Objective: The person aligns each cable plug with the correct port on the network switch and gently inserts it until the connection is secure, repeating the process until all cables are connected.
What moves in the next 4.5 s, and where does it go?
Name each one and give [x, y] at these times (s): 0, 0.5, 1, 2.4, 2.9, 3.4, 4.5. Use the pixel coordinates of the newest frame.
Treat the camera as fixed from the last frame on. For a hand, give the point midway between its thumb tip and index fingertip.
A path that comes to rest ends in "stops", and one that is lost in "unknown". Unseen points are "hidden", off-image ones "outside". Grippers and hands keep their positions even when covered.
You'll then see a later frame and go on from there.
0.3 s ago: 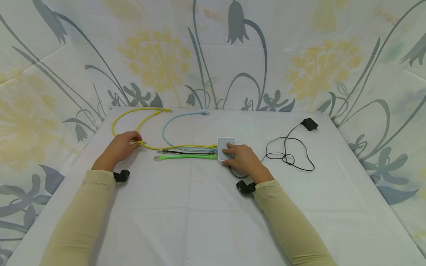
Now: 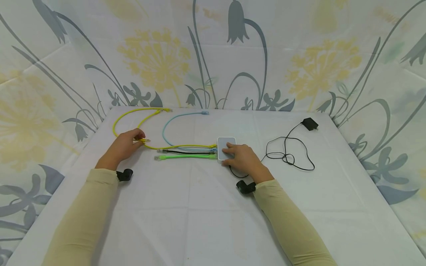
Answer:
yellow ethernet cable: [120, 117] [120, 120] [121, 122] [127, 126] [130, 127] [133, 128] [137, 130]
left hand: [147, 141] [152, 137] [161, 135] [179, 136] [184, 138] [190, 139] [201, 141]

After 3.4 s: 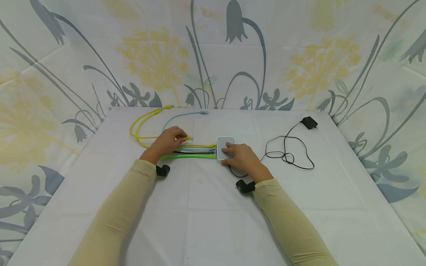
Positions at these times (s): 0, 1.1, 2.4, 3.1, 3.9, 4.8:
yellow ethernet cable: [132, 128] [136, 130] [142, 132] [144, 133] stops
left hand: [189, 139] [200, 141] [210, 142] [212, 143] [214, 142] [215, 141]

